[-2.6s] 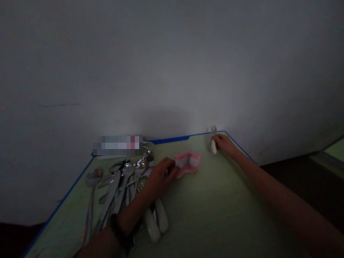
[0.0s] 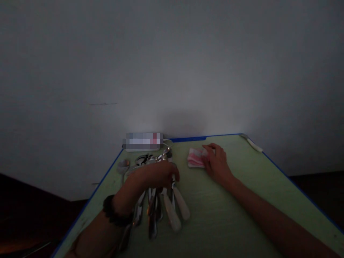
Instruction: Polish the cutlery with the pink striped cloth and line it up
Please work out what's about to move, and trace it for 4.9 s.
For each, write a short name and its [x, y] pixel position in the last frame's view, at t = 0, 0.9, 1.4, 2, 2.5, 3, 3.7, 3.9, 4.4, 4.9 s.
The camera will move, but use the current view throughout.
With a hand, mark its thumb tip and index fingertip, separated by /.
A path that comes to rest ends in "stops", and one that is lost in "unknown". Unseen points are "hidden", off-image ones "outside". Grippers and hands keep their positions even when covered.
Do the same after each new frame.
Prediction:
pink striped cloth: [197, 158] [200, 157] [201, 155] [204, 150] [200, 152] [202, 160] [206, 149] [202, 147] [203, 151] [202, 154]
white-handled fork: [177, 193] [189, 163] [191, 159] [177, 155] [184, 153] [184, 156] [193, 156] [193, 156] [199, 163] [197, 162]
left hand: [167, 184]/[179, 185] [186, 164]/[189, 162] [193, 161]/[194, 159] [184, 158]/[183, 155] [190, 159]/[189, 158] [190, 160]/[190, 162] [193, 165]/[195, 171] [194, 165]/[195, 172] [198, 171]/[204, 167] [196, 169]/[198, 173]
right hand: [203, 158]/[203, 147] [202, 169]/[195, 170] [203, 163]/[199, 169] [207, 153]/[205, 152] [209, 148]/[205, 145] [209, 148]/[207, 148] [216, 143]/[209, 142] [215, 145]/[206, 144] [204, 151]/[207, 145] [205, 153]/[203, 150]

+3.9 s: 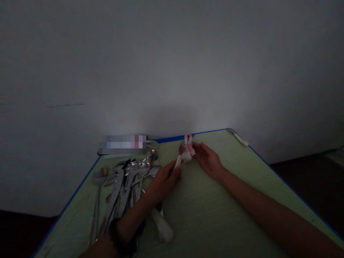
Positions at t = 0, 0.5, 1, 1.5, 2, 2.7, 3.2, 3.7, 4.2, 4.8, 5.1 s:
pink striped cloth: [189, 148] [190, 152] [189, 155] [194, 148] [198, 143] [188, 150] [194, 153] [191, 147] [188, 148] [186, 151] [186, 153]
white-handled fork: [180, 158] [186, 165] [184, 164] [183, 160] [184, 160] [183, 165] [187, 166] [177, 155] [181, 156] [183, 162] [183, 162]
left hand: [181, 168]/[183, 175] [185, 174]/[192, 169] [182, 172]/[185, 176] [180, 168]/[183, 171] [181, 168]/[183, 168] [181, 173]/[181, 173] [185, 174]/[184, 181] [178, 165]/[177, 174] [180, 166]/[184, 172] [183, 170]/[182, 180] [183, 170]/[183, 178]
right hand: [202, 144]/[193, 143] [191, 152]/[194, 144] [192, 154]/[190, 151] [201, 145]/[199, 143] [200, 144]/[198, 143] [189, 157]/[191, 146] [196, 150]/[193, 149] [195, 144]/[192, 145] [194, 144]/[187, 145] [186, 149]/[186, 148] [187, 146]/[186, 149]

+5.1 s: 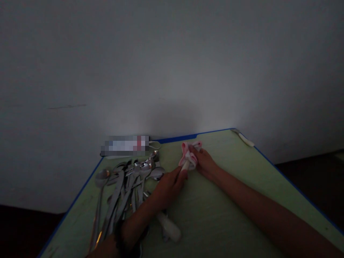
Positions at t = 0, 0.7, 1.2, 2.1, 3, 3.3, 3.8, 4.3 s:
pink striped cloth: [189, 154] [187, 152] [189, 152] [188, 153] [194, 147] [193, 148] stops
white-handled fork: [187, 164] [184, 163] [186, 163] [187, 163] [190, 157] [190, 158] [191, 158] [191, 160]
left hand: [186, 172]/[186, 181] [184, 170]/[186, 178] [185, 173]/[185, 179] [185, 174]/[185, 182] [185, 170]/[188, 181] [186, 171]/[179, 173] [186, 174]/[188, 178] [186, 174]/[189, 182]
right hand: [190, 147]/[189, 151] [192, 148]/[191, 148] [192, 149]/[193, 147] [191, 150]/[190, 148] [197, 144]/[196, 142] [195, 144]/[193, 142] [194, 145]/[192, 143] [193, 147]/[191, 147]

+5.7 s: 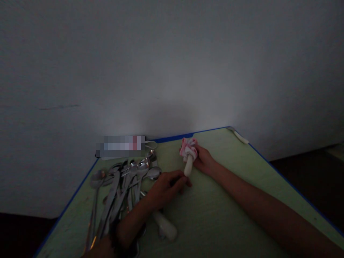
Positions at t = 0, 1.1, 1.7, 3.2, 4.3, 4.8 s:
pink striped cloth: [188, 148] [185, 153] [186, 154] [184, 158] stops
white-handled fork: [190, 158] [183, 158] [183, 159] [183, 171] stops
left hand: [187, 178]/[190, 185] [181, 171]/[184, 163] [182, 172]/[184, 167] [186, 180]/[187, 178] stops
right hand: [189, 145]/[189, 145] [193, 147]/[190, 146] [198, 143]/[188, 145] [183, 157]/[177, 150] [182, 154]/[179, 149] [182, 153]/[178, 150]

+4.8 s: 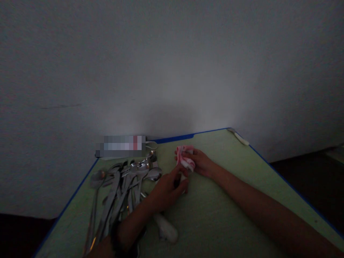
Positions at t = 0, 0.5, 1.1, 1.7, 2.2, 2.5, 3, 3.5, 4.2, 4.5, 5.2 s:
white-handled fork: [183, 171] [183, 172] [184, 170] [183, 164] [185, 161] [185, 167] stops
left hand: [186, 181]/[188, 179] [186, 181]/[188, 179] [186, 180]/[187, 182] [183, 172]/[187, 173] [184, 175]/[188, 178] [186, 180]/[188, 186] [185, 179]/[188, 183] [185, 177]/[188, 182] [186, 179]/[188, 186] stops
right hand: [182, 154]/[178, 151] [183, 156]/[178, 152] [183, 153]/[181, 150] [185, 153]/[181, 147] [195, 143]/[183, 145] [186, 147]/[181, 150] [185, 150]/[182, 149] [184, 150]/[181, 150] [184, 149]/[179, 152] stops

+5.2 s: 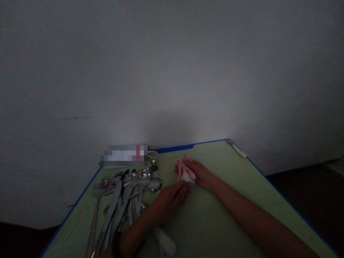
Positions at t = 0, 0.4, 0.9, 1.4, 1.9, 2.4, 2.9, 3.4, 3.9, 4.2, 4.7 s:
pink striped cloth: [185, 171] [186, 171] [185, 170] [186, 170] [186, 170] [186, 168] [186, 169] [187, 168] [187, 161] [185, 167] [185, 164]
white-handled fork: [184, 177] [184, 176] [184, 175] [184, 177] [183, 177] [184, 172] [185, 172] [187, 173] [187, 169] [184, 172] [183, 173]
left hand: [185, 190]/[187, 197] [185, 188]/[188, 196] [185, 187]/[186, 196] [186, 189]/[186, 198] [184, 197]/[188, 196] [183, 185]/[189, 183] [185, 187]/[189, 185] [182, 182]/[179, 180] [185, 185]/[181, 183] [183, 184]/[179, 183] [182, 183]/[182, 179]
right hand: [184, 160]/[179, 163] [185, 160]/[179, 163] [183, 162]/[178, 162] [183, 161]/[178, 163] [184, 160]/[178, 163] [188, 157]/[180, 160] [188, 156]/[180, 160] [188, 155]/[182, 157] [193, 150]/[184, 152] [187, 155]/[181, 158] [191, 151]/[184, 158]

